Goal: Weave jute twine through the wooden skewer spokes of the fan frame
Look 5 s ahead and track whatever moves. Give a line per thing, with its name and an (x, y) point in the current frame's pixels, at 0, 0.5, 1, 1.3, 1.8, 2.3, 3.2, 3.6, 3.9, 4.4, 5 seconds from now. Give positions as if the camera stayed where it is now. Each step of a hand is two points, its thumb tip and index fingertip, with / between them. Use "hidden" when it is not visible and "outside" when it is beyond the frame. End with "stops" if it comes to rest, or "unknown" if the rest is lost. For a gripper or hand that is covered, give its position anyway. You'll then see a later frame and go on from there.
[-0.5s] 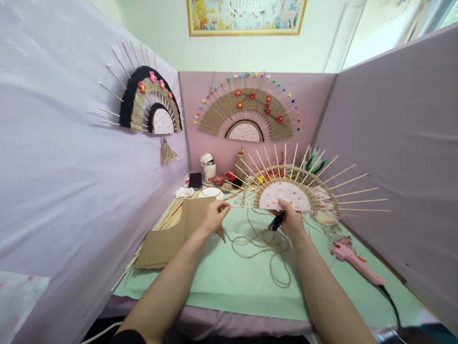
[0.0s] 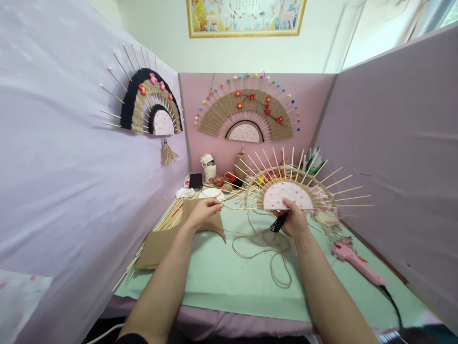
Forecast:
skewer fan frame with pink center: (287, 188) (281, 191) (277, 192) (280, 191) (280, 191) (277, 193) (275, 193) (276, 193) (274, 194) (275, 194) (279, 193)
left hand: (224, 205)/(223, 207) (236, 213)/(236, 213) (241, 213)/(242, 211) (238, 213)/(239, 205) (233, 214)/(235, 206) (239, 216)/(237, 221) (242, 216)/(242, 225) (240, 216)/(241, 216) (242, 215)/(239, 220) (234, 217)/(230, 220) (219, 203)/(220, 207)
right hand: (282, 199)/(285, 196) (280, 200)/(281, 195) (277, 200)/(278, 196) (279, 200)/(281, 195) (279, 200)/(281, 194) (277, 201)/(278, 194) (275, 202)/(275, 196) (276, 202)/(277, 196) (274, 203)/(275, 197) (276, 204)/(277, 199) (279, 203)/(279, 196)

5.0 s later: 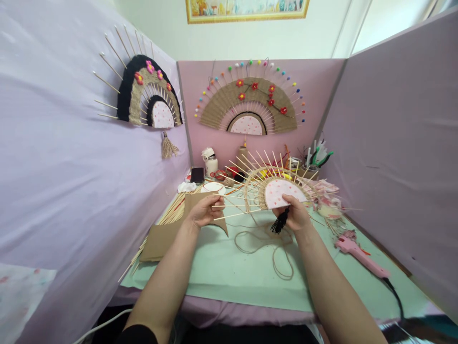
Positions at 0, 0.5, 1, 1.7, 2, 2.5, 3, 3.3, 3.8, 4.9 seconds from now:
skewer fan frame with pink center: (282, 186) (281, 187) (269, 192) (275, 188) stops
left hand: (220, 197)/(222, 200) (212, 190)/(208, 195) unknown
right hand: (282, 196)/(282, 189) (281, 196)/(281, 191) (269, 201)/(269, 197) (276, 195)/(276, 190) stops

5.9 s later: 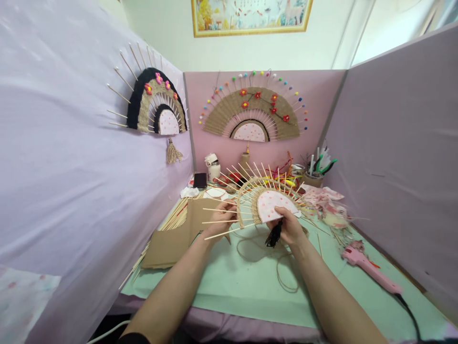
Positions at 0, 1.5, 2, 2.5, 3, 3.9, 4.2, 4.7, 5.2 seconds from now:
skewer fan frame with pink center: (273, 198) (273, 199) (271, 201) (268, 204) (269, 204) (272, 199) (271, 199) (265, 206) (266, 207)
left hand: (238, 207)/(235, 207) (215, 195)/(213, 185) (203, 194)/(211, 191) (231, 205)/(232, 199) (230, 201)/(227, 203) (238, 211)/(243, 210) (239, 209)/(242, 211) (235, 205)/(233, 206) (225, 200)/(223, 205)
right hand: (274, 208)/(274, 203) (274, 208)/(275, 204) (274, 210)/(275, 207) (273, 213)/(274, 212) (272, 213)/(273, 211) (273, 208)/(274, 205) (273, 208)/(273, 205) (270, 215)/(269, 212) (271, 215)/(271, 213)

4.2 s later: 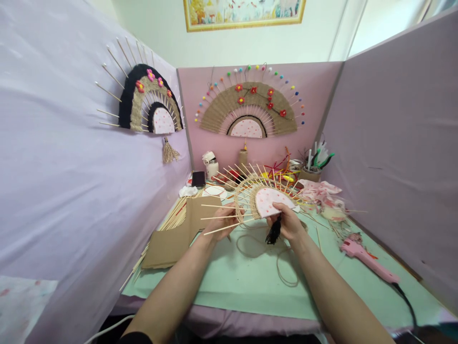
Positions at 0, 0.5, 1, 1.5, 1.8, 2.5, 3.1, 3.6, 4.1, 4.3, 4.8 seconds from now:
skewer fan frame with pink center: (269, 195) (264, 202) (265, 202) (265, 204) (265, 204) (263, 209) (258, 208) (264, 193) (241, 216) (235, 228) (238, 232)
loose jute twine strand: (262, 246) (261, 248) (262, 249) (262, 251) (262, 252) (272, 257) (277, 259) (252, 247) (271, 249) (277, 249) (282, 252)
left hand: (238, 206)/(240, 207) (233, 202)/(231, 203) (223, 198)/(221, 203) (218, 197)/(218, 197) (206, 191)/(205, 191) (203, 191)/(202, 190) (239, 201)/(237, 202) (252, 214)/(252, 198) (224, 194)/(231, 195) (226, 198)/(233, 198) (229, 201)/(234, 199)
right hand: (271, 204)/(272, 201) (268, 210)/(267, 208) (270, 210)/(269, 209) (271, 211)/(271, 210) (271, 211)/(270, 210) (271, 215)/(271, 218) (265, 217)/(262, 217) (261, 204)/(263, 197) unknown

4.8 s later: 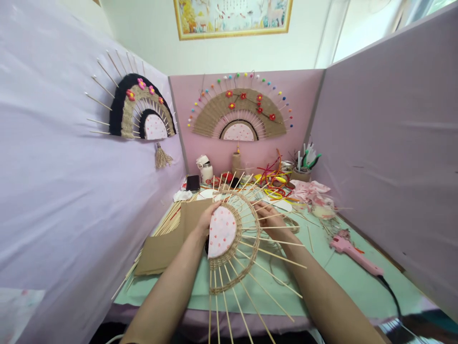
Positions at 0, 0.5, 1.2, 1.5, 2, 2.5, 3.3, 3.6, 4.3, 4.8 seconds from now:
skewer fan frame with pink center: (231, 234) (232, 235) (234, 236) (235, 236) (233, 228) (233, 228) (234, 225) (232, 221) stops
left hand: (222, 204)/(227, 202) (223, 203)/(225, 203) (225, 205)/(226, 205) (225, 205)/(226, 206) (219, 201)/(219, 202) (218, 200)/(219, 202) (224, 215)/(226, 213) (221, 209)/(223, 206) stops
right hand: (254, 207)/(250, 204) (261, 205)/(259, 206) (283, 191)/(281, 201) (290, 190)/(286, 194) (267, 200)/(264, 197) (262, 208)/(256, 207) (262, 210)/(259, 211) (267, 204)/(263, 205) (281, 193)/(277, 200) (286, 191)/(287, 197)

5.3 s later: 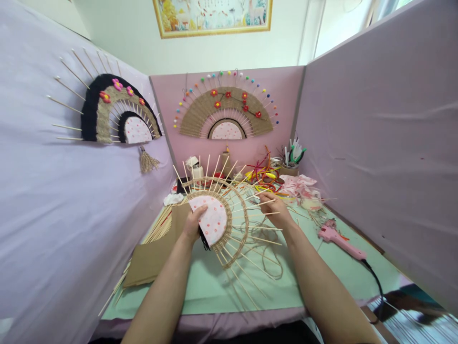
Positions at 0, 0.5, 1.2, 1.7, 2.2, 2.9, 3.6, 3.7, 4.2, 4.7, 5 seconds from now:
skewer fan frame with pink center: (220, 216) (220, 216) (220, 216) (216, 213) (215, 212) (214, 211) (215, 209) (214, 210) stops
left hand: (208, 206)/(208, 203) (207, 206)/(209, 204) (207, 206)/(209, 205) (204, 205)/(205, 202) (203, 204)/(205, 201) (202, 203)/(203, 200) (202, 203)/(205, 201) (202, 203)/(205, 201) stops
right hand: (260, 197)/(257, 198) (252, 207)/(246, 204) (252, 207)/(246, 201) (263, 197)/(262, 203) (275, 188)/(273, 191) (266, 194)/(266, 192) (249, 210)/(244, 208) (249, 210)/(245, 208) (253, 203)/(252, 205) (256, 201)/(255, 202) (261, 197)/(260, 201)

